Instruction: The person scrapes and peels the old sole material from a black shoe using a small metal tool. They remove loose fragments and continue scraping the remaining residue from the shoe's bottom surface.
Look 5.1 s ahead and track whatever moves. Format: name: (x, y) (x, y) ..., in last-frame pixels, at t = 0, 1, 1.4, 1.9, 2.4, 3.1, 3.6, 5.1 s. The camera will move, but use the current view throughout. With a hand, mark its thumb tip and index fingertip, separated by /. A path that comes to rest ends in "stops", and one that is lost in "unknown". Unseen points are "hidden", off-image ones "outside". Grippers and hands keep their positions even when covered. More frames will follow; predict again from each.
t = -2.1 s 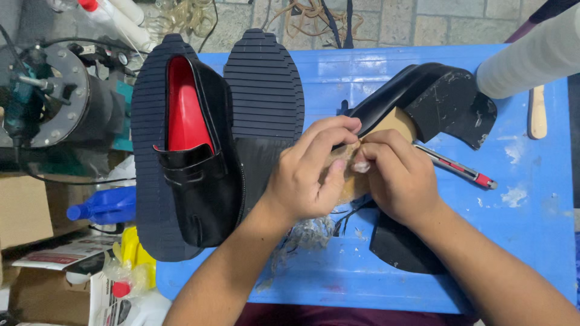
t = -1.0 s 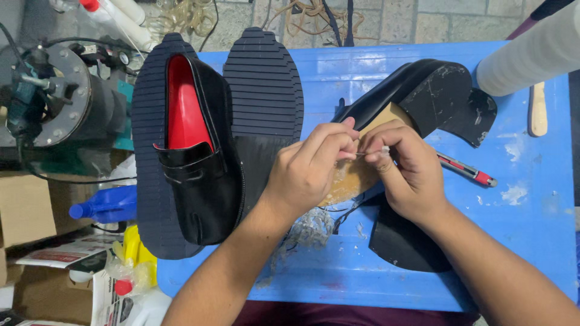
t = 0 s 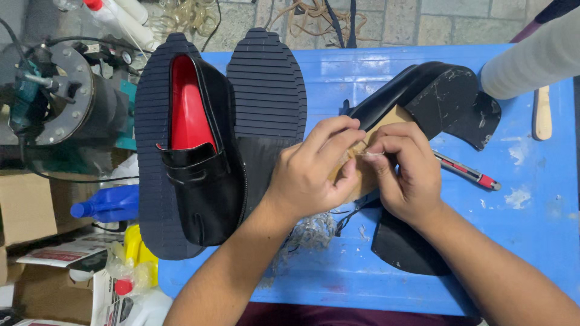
black shoe with tan sole: (392, 121) (402, 123) (403, 124) (394, 121) (396, 134) (389, 133) (372, 129) (361, 128)
left hand: (350, 160)/(359, 134) (366, 201)/(368, 135) (364, 183)/(374, 137) (365, 153)/(362, 145) (355, 149)/(339, 124) (357, 156)/(341, 133) (342, 159)/(339, 126) (349, 155)/(348, 154)
right hand: (369, 152)/(375, 150) (368, 159)/(380, 153) (380, 156)/(388, 154) (389, 156)/(392, 156) (387, 196)/(380, 182) (366, 172)/(376, 165) (386, 151)/(396, 144) (352, 173)/(359, 155)

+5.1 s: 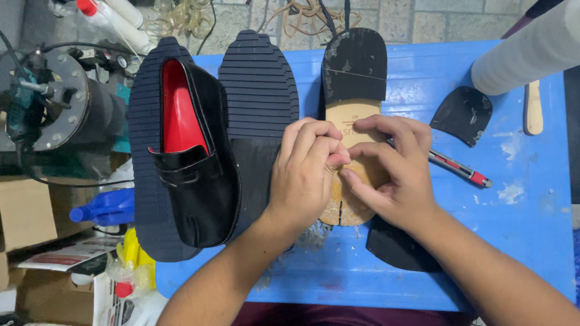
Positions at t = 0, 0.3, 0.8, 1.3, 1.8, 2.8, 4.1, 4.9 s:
black shoe with tan sole: (353, 127) (357, 126) (356, 130) (363, 131) (353, 130) (361, 139) (372, 141) (373, 144)
red and silver utility knife: (451, 165) (451, 165) (451, 165) (451, 165) (430, 153) (397, 134) (398, 132) (363, 210)
left hand: (343, 154)/(342, 153) (340, 150)/(339, 142) (346, 159)/(345, 150) (354, 195)/(322, 132) (298, 138)/(292, 116) (300, 123)/(301, 116) (303, 123)/(304, 118) (314, 134)/(309, 130)
right hand: (347, 172)/(353, 153) (349, 162)/(352, 155) (388, 145)/(385, 151) (376, 150)/(389, 127) (431, 164)/(450, 149) (373, 156)/(371, 136) (369, 144)/(363, 125) (365, 216)/(360, 199)

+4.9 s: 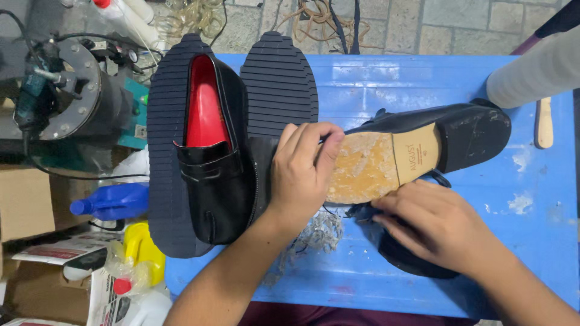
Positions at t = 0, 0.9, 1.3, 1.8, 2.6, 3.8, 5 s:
black shoe with tan sole: (399, 151) (395, 144) (387, 143) (384, 141) (391, 140) (389, 143) (389, 145)
left hand: (340, 138)/(334, 134) (332, 135)/(332, 130) (348, 167)/(348, 151) (347, 160)/(345, 150) (339, 160)/(343, 146) (349, 155)/(342, 135) (352, 156)/(347, 126)
right hand: (381, 221)/(378, 204) (366, 162)/(369, 151) (362, 161)/(367, 151) (363, 165)/(362, 149) (356, 162)/(363, 153) (382, 158)/(385, 151) (395, 136)/(392, 141)

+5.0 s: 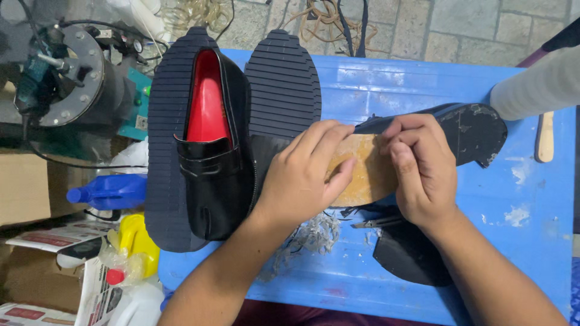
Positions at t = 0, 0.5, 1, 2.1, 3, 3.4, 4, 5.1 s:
black shoe with tan sole: (390, 152) (397, 159) (404, 174) (399, 173) (395, 176) (394, 177) (393, 177) (396, 173)
red and silver utility knife: (391, 221) (396, 221) (419, 220) (428, 189) (405, 247) stops
left hand: (352, 161)/(349, 131) (354, 143)/(357, 134) (360, 146)/(365, 143) (355, 146)/(362, 142) (365, 147)/(368, 139) (371, 163)/(377, 139) (376, 164)/(376, 151) (359, 158)/(360, 139)
right hand: (397, 144)/(393, 148) (393, 237)/(384, 219) (400, 225)/(398, 197) (399, 190)/(400, 166) (375, 222)/(389, 135) (366, 215)/(393, 137) (363, 214)/(395, 141) (379, 155)/(386, 136)

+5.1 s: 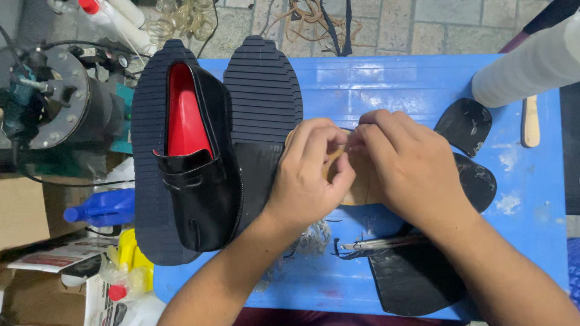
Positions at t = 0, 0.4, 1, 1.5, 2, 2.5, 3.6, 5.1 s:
left hand: (341, 158)/(337, 139) (351, 159)/(346, 141) (350, 156)/(345, 141) (351, 148)/(347, 138) (348, 150)/(343, 142) (343, 155)/(338, 144) (349, 157)/(345, 148) (337, 144)/(341, 138)
right hand: (359, 153)/(364, 134) (363, 150)/(366, 139) (374, 124)/(383, 124) (382, 122)/(385, 125) (365, 148)/(374, 137) (360, 159)/(359, 138) (365, 157)/(364, 142) (367, 151)/(367, 138)

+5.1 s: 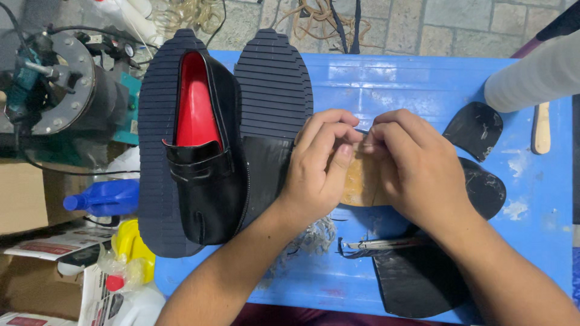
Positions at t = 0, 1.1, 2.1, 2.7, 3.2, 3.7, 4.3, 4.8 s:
left hand: (348, 143)/(352, 136) (354, 153)/(358, 152) (364, 154)/(365, 139) (355, 140)/(361, 133) (358, 138)/(359, 131) (358, 151)/(363, 131) (340, 136)/(338, 126) (373, 163)/(378, 132)
right hand: (378, 151)/(378, 137) (388, 148)/(382, 138) (387, 143)/(387, 134) (399, 131)/(394, 127) (364, 150)/(371, 136) (375, 141)/(382, 131) (405, 123)/(398, 133) (406, 136)/(411, 120)

